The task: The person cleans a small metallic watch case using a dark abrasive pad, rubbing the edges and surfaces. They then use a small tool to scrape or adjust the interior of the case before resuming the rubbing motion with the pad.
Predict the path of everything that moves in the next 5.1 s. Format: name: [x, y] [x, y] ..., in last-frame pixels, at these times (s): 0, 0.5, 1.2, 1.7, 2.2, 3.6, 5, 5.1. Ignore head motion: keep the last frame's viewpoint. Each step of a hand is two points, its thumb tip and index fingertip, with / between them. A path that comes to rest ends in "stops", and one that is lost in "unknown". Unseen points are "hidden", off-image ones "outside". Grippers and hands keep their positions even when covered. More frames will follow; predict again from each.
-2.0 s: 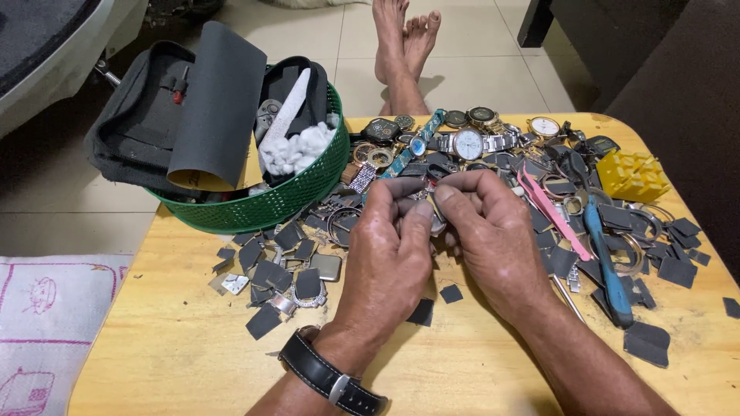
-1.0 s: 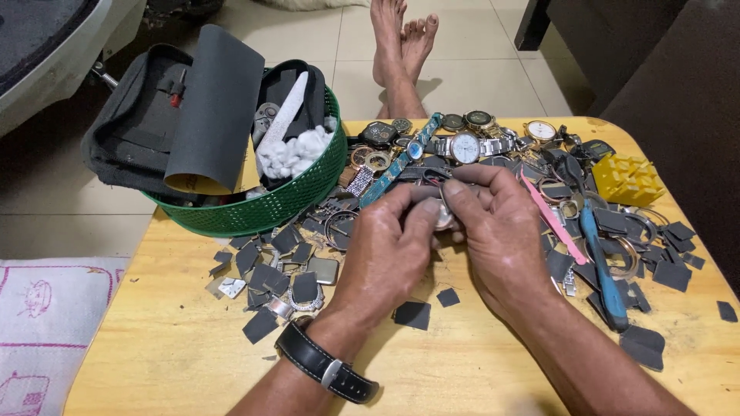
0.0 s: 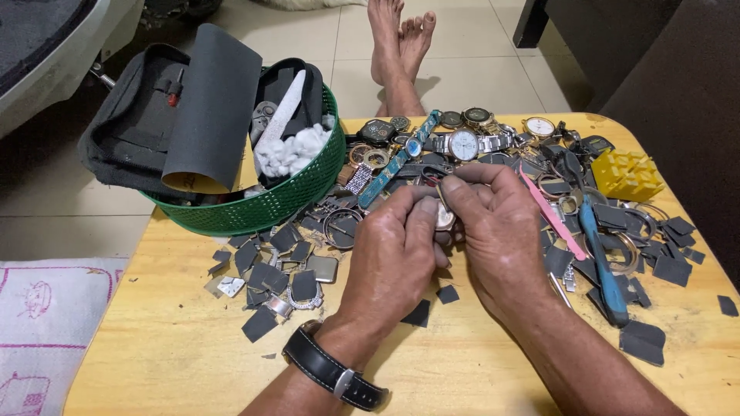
small metallic watch case: [442, 216] [423, 204] [435, 211] [423, 205] [429, 213] [435, 207] [430, 204] [434, 211]
left hand: [435, 208]/[447, 202] [417, 199]/[425, 191] [425, 204]/[437, 201] [415, 196]/[426, 199] [422, 204]/[426, 206] [435, 205]/[436, 214] [427, 204]/[432, 206] [437, 212]/[443, 223]
right hand: [450, 189]/[457, 170] [443, 200]/[447, 171] [449, 194]/[456, 178] [440, 197]/[446, 178] [441, 198]/[444, 177] [453, 192]/[458, 171] [442, 202]/[440, 184] [446, 196]/[441, 180]

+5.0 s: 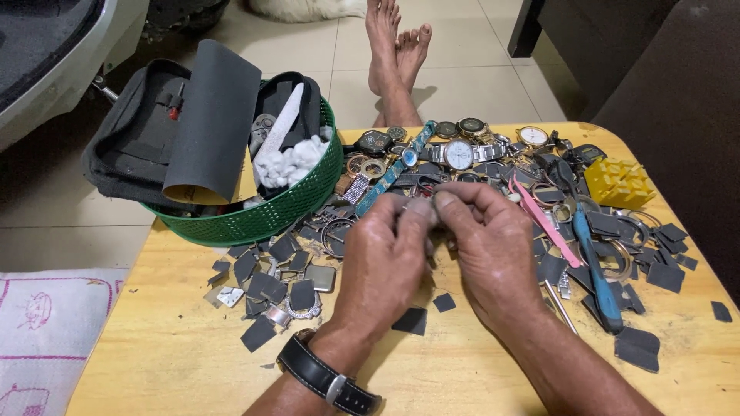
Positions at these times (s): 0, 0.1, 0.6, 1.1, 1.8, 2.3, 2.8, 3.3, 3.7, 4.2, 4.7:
small metallic watch case: [428, 211] [432, 218] [415, 206] [427, 217] [416, 207] [416, 207] [412, 208] [411, 199] [413, 206] stops
left hand: [425, 211]/[430, 213] [435, 219]/[441, 230] [409, 204]/[419, 208] [434, 223]/[434, 234] [419, 214]/[431, 223] [420, 219]/[429, 230] [414, 215]/[417, 210] [416, 208]/[419, 204] [421, 211]/[425, 211] [421, 213]/[426, 213] [418, 207]/[418, 210]

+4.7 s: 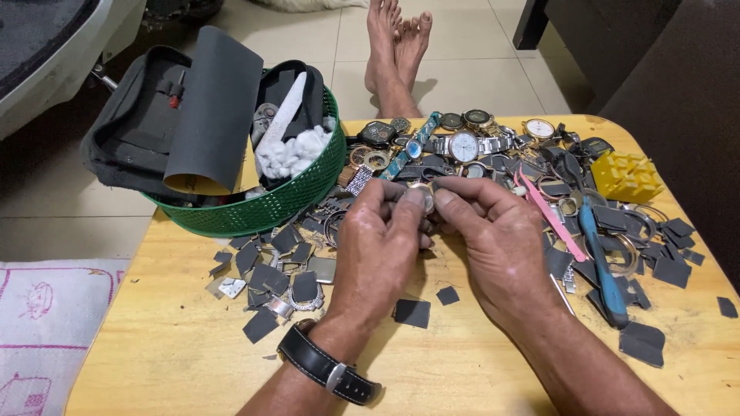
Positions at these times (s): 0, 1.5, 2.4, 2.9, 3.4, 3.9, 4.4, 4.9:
left hand: [419, 201]/[420, 204] [424, 203]/[422, 206] [419, 197]/[416, 201] [418, 197]/[410, 172] [426, 203]/[428, 215] [424, 211]/[426, 217] [419, 201]/[424, 205] [425, 207]/[431, 215]

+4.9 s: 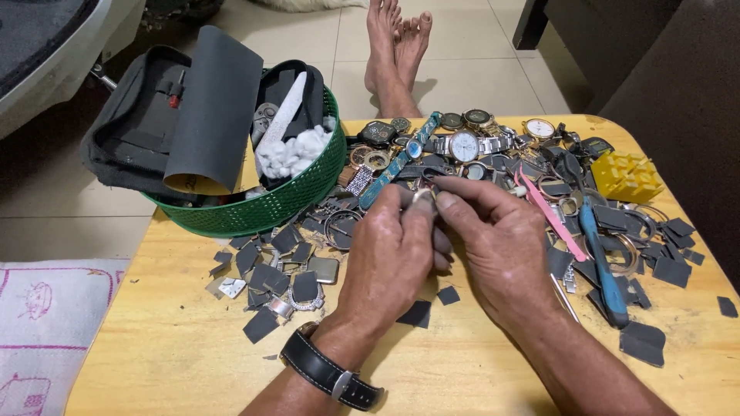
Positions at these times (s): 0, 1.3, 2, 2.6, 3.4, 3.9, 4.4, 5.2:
small metallic watch case: [423, 201] [404, 192] [422, 204] [435, 206] [441, 205] [446, 209] [448, 209] [434, 211]
small dark abrasive pad: [436, 196] [433, 202] [438, 199] [446, 196] [454, 191] [456, 192] [453, 190] [444, 195]
left hand: [426, 207]/[432, 214] [401, 191]/[414, 204] [416, 202]/[430, 215] [432, 207]/[438, 224] [439, 214]/[438, 217] [443, 215]/[446, 221] [444, 219]/[448, 219] [435, 216]/[437, 225]
right hand: [443, 208]/[439, 184] [441, 215]/[436, 194] [444, 207]/[441, 185] [451, 201]/[442, 187] [461, 197]/[452, 196] [460, 192]/[455, 189] [460, 192]/[449, 192] [453, 196]/[447, 182]

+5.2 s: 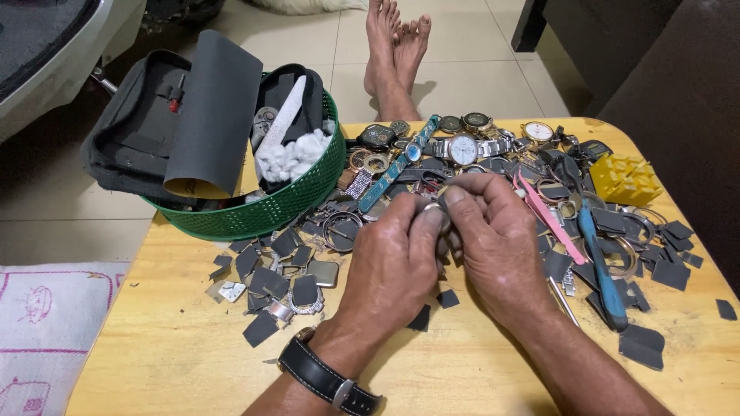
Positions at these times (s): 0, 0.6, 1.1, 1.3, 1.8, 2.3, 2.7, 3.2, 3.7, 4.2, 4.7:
small metallic watch case: [434, 213] [433, 205] [443, 215] [434, 213] [417, 201] [417, 205] [427, 217] [428, 212] [431, 216] [429, 215] [429, 210]
small dark abrasive pad: [444, 196] [446, 196] [449, 193] [446, 194] [429, 208] [431, 200] [433, 198] [440, 196] [439, 200] stops
left hand: [435, 217]/[437, 226] [430, 206]/[437, 205] [437, 210]/[438, 214] [427, 203]/[435, 208] [408, 186]/[419, 195] [409, 190]/[416, 197] [419, 204]/[425, 215] [434, 224]/[428, 179] [436, 232]/[432, 214] [434, 228]/[430, 217] [435, 224]/[431, 210]
right hand: [453, 198]/[447, 184] [456, 201]/[454, 177] [457, 196]/[457, 177] [452, 199]/[453, 178] [436, 211]/[435, 192] [436, 210]/[440, 183] [441, 205]/[441, 187] [448, 203]/[451, 179] [447, 205]/[453, 180] [446, 211]/[446, 193] [448, 205]/[448, 189]

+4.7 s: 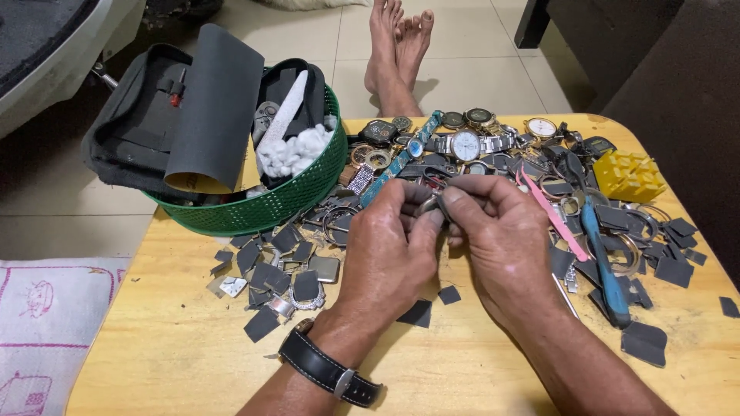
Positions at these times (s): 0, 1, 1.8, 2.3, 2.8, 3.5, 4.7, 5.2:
small metallic watch case: [429, 207] [424, 204] [422, 202] [421, 202] [445, 214] [427, 207] [432, 207] [438, 211]
small dark abrasive pad: [441, 200] [432, 199] [434, 201] [433, 201] [451, 187] [437, 201] [442, 198] [446, 193]
left hand: [435, 221]/[431, 207] [423, 201]/[425, 197] [411, 190]/[423, 193] [408, 188]/[421, 197] [438, 199]/[440, 211] [422, 192]/[435, 194] [423, 195]/[426, 198] [431, 199]/[434, 203]
right hand: [449, 202]/[448, 186] [438, 209]/[441, 190] [440, 203]/[445, 189] [438, 205]/[441, 184] [459, 189]/[466, 170] [445, 198]/[446, 181] [448, 201]/[456, 178] [452, 195]/[457, 180]

